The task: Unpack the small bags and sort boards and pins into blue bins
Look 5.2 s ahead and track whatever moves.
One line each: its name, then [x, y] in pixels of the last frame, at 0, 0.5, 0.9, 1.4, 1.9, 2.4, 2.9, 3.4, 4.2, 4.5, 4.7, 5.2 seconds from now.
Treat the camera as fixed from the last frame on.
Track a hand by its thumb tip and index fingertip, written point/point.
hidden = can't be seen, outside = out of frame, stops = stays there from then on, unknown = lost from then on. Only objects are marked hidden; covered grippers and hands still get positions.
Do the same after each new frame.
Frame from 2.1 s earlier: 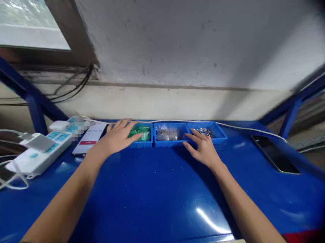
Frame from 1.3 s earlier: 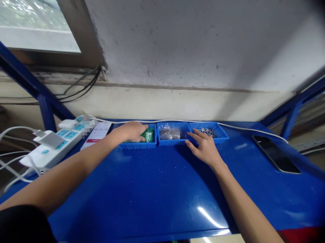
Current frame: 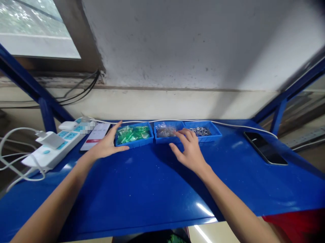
blue plastic bin: [135, 135] [136, 146] [139, 145] [129, 141] [134, 148] [123, 135] [121, 136] stops
blue plastic bin: [169, 132] [169, 132] [169, 132] [169, 132] [169, 132] [169, 132] [169, 130] [153, 136] [162, 131] [166, 126] [164, 132] [163, 131]
left hand: [128, 145]/[120, 120] [122, 170]/[146, 158] [132, 172]/[150, 172] [111, 160]/[128, 159] [114, 168]/[128, 169] [118, 146]/[114, 134] [187, 233]/[191, 198] [166, 186]/[166, 163] [144, 178]/[151, 166] [163, 160]/[165, 143] [172, 163]/[173, 147] [166, 155]/[167, 143]
right hand: [172, 145]/[172, 133] [141, 171]/[142, 148] [142, 172]/[137, 155] [148, 175]/[137, 164] [139, 179]/[128, 157] [154, 190]/[141, 157] [174, 125]/[173, 121] [168, 131]/[166, 132] [177, 127]/[171, 127] [172, 116]/[169, 115] [172, 120]/[172, 116] [221, 128]/[221, 124]

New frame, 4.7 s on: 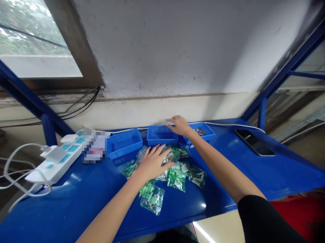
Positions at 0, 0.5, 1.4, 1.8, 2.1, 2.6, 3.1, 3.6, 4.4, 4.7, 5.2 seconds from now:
blue plastic bin: [124, 143] [124, 143] [124, 143] [124, 143] [124, 143] [129, 135] [132, 135] [129, 138] [133, 135] [131, 135] [131, 135]
blue plastic bin: [200, 132] [202, 134] [157, 138] [198, 123] [194, 134] [193, 130] [196, 128] [191, 127] stops
bunch of loose metal pins: [199, 132] [202, 134] [150, 156] stops
left hand: [173, 163]/[172, 149] [167, 157]/[167, 146] [141, 144]/[140, 137] [161, 154]/[159, 147] [145, 152]/[142, 141] [145, 142]/[143, 130] [149, 141]/[149, 131] [151, 141]/[151, 132] [148, 139]/[151, 129] [148, 139]/[150, 128] [152, 140]/[151, 131]
right hand: [170, 124]/[169, 120] [214, 127]/[214, 124] [172, 145]/[166, 146] [212, 123]/[213, 117] [207, 128]/[209, 127] [170, 140]/[173, 131] [177, 139]/[176, 129] stops

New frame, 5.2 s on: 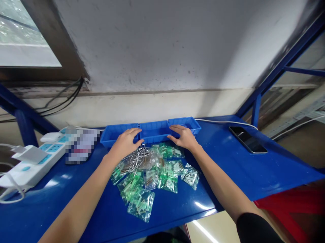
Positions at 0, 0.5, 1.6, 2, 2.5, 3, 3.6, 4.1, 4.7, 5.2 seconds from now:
metal pin: hidden hidden hidden [144, 156] [146, 155] [179, 123] [171, 126] stops
left hand: [143, 139]/[142, 129] [142, 138]/[143, 130] [134, 155]/[136, 157] [141, 153]/[141, 152] [142, 155]/[144, 164] [140, 155]/[139, 153] [136, 154]/[137, 158] [133, 151]/[136, 149] [143, 156]/[145, 152] [141, 156]/[144, 162]
right hand: [169, 136]/[168, 128] [168, 135]/[168, 128] [151, 156]/[149, 149] [148, 161]/[147, 161] [151, 158]/[149, 156] [185, 126]/[186, 127] [185, 125]/[188, 121] [162, 144]/[160, 140] [153, 156]/[153, 160] [153, 158]/[152, 158]

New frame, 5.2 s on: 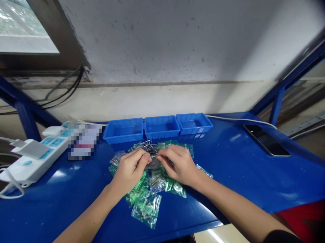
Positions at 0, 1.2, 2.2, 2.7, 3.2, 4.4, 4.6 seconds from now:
small clear bag of pins: [154, 159] [159, 153] [181, 116] [159, 129] [159, 129] hidden hidden
small clear bag of pins: hidden hidden hidden [152, 158] [154, 157] [160, 129] [160, 129]
left hand: [147, 155]/[149, 163] [147, 153]/[154, 155] [151, 165]/[154, 162] [142, 155]/[146, 155] [146, 151]/[152, 155] [146, 154]/[148, 152] [147, 158]/[152, 153]
right hand: [160, 158]/[158, 158] [167, 154]/[161, 153] [186, 126]/[187, 117] [163, 147]/[159, 154] [161, 159]/[153, 158] [167, 142]/[165, 143] [159, 146]/[159, 154]

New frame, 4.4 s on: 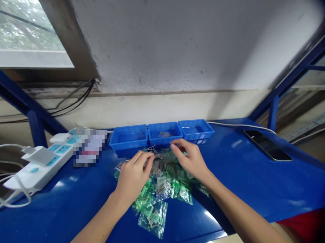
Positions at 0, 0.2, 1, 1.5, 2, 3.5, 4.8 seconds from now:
left hand: [152, 159]/[154, 157] [154, 163]/[159, 158] [156, 163]/[163, 165] [161, 178]/[161, 167] [153, 166]/[157, 164] [160, 177]/[161, 166] [153, 154]/[157, 162]
right hand: [172, 147]/[170, 148] [166, 151]/[166, 158] [166, 154]/[160, 161] [214, 126]/[220, 124] [169, 150]/[167, 152] [209, 125]/[209, 117] [167, 163]/[161, 168]

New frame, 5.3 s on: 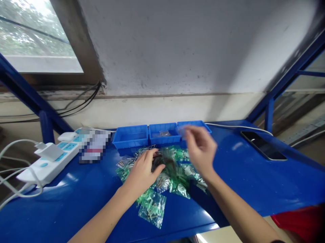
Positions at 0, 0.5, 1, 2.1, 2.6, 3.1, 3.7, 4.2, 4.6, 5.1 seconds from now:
bag of green boards: [124, 165] [124, 165] [124, 165] [124, 165] [124, 165] hidden hidden [136, 156] [149, 147] [152, 154]
small clear bag of pins: [182, 130] [162, 134] stops
metal pin: hidden hidden hidden hidden [162, 153] [155, 151] [189, 112] hidden hidden hidden
left hand: [162, 165]/[160, 152] [152, 157]/[157, 152] [152, 151]/[157, 154] [156, 165]/[157, 168] [157, 160]/[161, 160] [151, 152]/[151, 152] [135, 151]/[137, 149] [136, 155]/[136, 156] [137, 149]/[140, 150] [145, 147]/[151, 154]
right hand: [188, 134]/[185, 131] [164, 148]/[160, 146] [167, 152]/[161, 150] [165, 148]/[162, 145] [166, 147]/[168, 139] [161, 159]/[156, 155] [192, 123]/[187, 114] [163, 151]/[160, 146] [162, 147]/[158, 151] [163, 160]/[157, 159]

